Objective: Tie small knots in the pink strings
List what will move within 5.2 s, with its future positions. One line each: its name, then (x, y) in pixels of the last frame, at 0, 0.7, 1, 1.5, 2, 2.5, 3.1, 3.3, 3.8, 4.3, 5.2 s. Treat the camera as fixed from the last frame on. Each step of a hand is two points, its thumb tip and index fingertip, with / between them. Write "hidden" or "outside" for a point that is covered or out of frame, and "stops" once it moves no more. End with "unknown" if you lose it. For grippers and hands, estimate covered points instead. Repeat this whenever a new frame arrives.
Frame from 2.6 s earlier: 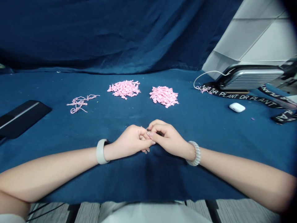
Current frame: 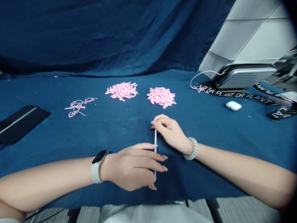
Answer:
pink string: (155, 151) (152, 149) (151, 138) (152, 160) (153, 141) (154, 150) (152, 140) (152, 133) (149, 134) (148, 136) (152, 133)
left hand: (155, 185)/(151, 182) (154, 207)/(149, 199) (156, 183)/(162, 175) (153, 144)/(153, 134) (149, 147)/(153, 148) (157, 190)/(154, 180) (150, 163)/(157, 163) (148, 140)/(151, 138) (146, 129)/(147, 127) (149, 130)/(145, 130) (154, 138)/(151, 138)
right hand: (153, 123)/(157, 132) (154, 121)/(158, 131) (152, 124)/(156, 133) (153, 134)/(154, 140) (155, 122)/(158, 131) (153, 126)/(157, 135) (153, 123)/(159, 132) (154, 122)/(158, 131) (154, 123)/(157, 131) (154, 124)/(155, 132) (153, 125)/(154, 134)

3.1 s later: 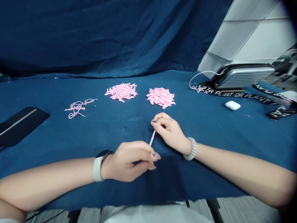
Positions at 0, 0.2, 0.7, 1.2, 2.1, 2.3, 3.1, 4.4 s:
pink string: (151, 141) (151, 133) (148, 135) (148, 136) (152, 134) (151, 134) (145, 135) (150, 129)
left hand: (150, 164)/(157, 164) (148, 140)/(151, 139) (146, 130)/(146, 127) (148, 130)/(145, 130) (154, 139)/(151, 139) (154, 139)/(151, 139) (149, 132)/(146, 133) (152, 134)/(148, 136)
right hand: (153, 124)/(158, 133) (153, 123)/(158, 132) (154, 124)/(156, 132) (154, 125)/(155, 133) (153, 126)/(153, 134) (152, 126)/(153, 134) (147, 132)/(146, 135) (153, 124)/(153, 131)

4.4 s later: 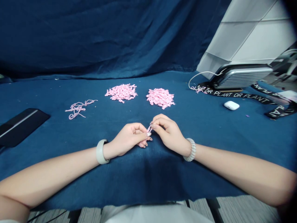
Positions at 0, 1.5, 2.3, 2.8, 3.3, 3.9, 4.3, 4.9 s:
pink string: (149, 129) (148, 131) (151, 136) stops
left hand: (151, 135)/(148, 136) (151, 133)/(149, 139) (154, 139)/(150, 145) (156, 138)/(151, 144) (155, 138)/(151, 143) (155, 138)/(151, 144) (155, 140)/(151, 146) (154, 136)/(150, 143)
right hand: (152, 125)/(152, 131) (149, 129)/(144, 129) (148, 132)/(152, 137) (149, 131)/(155, 135) (150, 126)/(153, 130) (149, 132)/(152, 136) (150, 134)/(154, 138) (151, 134)/(152, 138)

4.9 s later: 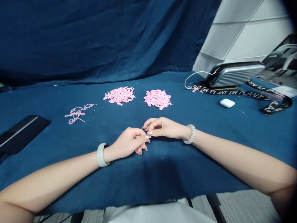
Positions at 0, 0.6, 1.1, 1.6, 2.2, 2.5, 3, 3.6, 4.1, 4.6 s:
right hand: (148, 135)/(149, 139) (145, 133)/(152, 140) (146, 130)/(151, 136) (147, 133)/(151, 138) (147, 130)/(152, 134) (147, 130)/(152, 135) (149, 132)/(141, 128) (147, 130)/(152, 136) (147, 128)/(152, 133) (147, 128)/(152, 138)

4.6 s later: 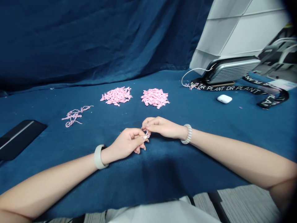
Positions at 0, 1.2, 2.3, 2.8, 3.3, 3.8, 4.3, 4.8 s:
right hand: (144, 128)/(149, 138) (142, 130)/(149, 136) (144, 129)/(150, 135) (144, 125)/(147, 134) (143, 129)/(149, 135) (143, 129)/(149, 135) (145, 135)/(137, 131) (144, 137)/(139, 134)

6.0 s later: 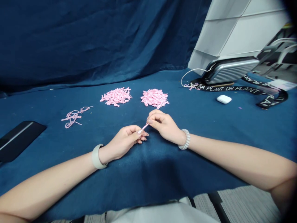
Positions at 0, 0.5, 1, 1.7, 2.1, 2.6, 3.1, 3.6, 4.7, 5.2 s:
pink string: (144, 128) (145, 127) (145, 135) (143, 129) (144, 131) (144, 134) (145, 133) (145, 134) (142, 129) (140, 130)
left hand: (145, 133)/(145, 135) (144, 136)/(143, 140) (143, 137)/(145, 140) (143, 131)/(141, 133) (145, 131)/(144, 133) (148, 136)/(146, 137) (148, 137)/(143, 138) (147, 137)/(144, 138) (143, 127)/(141, 128) (142, 128)/(139, 129)
right hand: (147, 121)/(150, 126) (147, 119)/(151, 125) (144, 130)/(148, 135) (145, 128)/(148, 131) (146, 127)/(147, 131) (145, 130)/(145, 134) (144, 124)/(148, 130) (143, 129)/(148, 139) (145, 130)/(146, 131) (145, 134)/(143, 136)

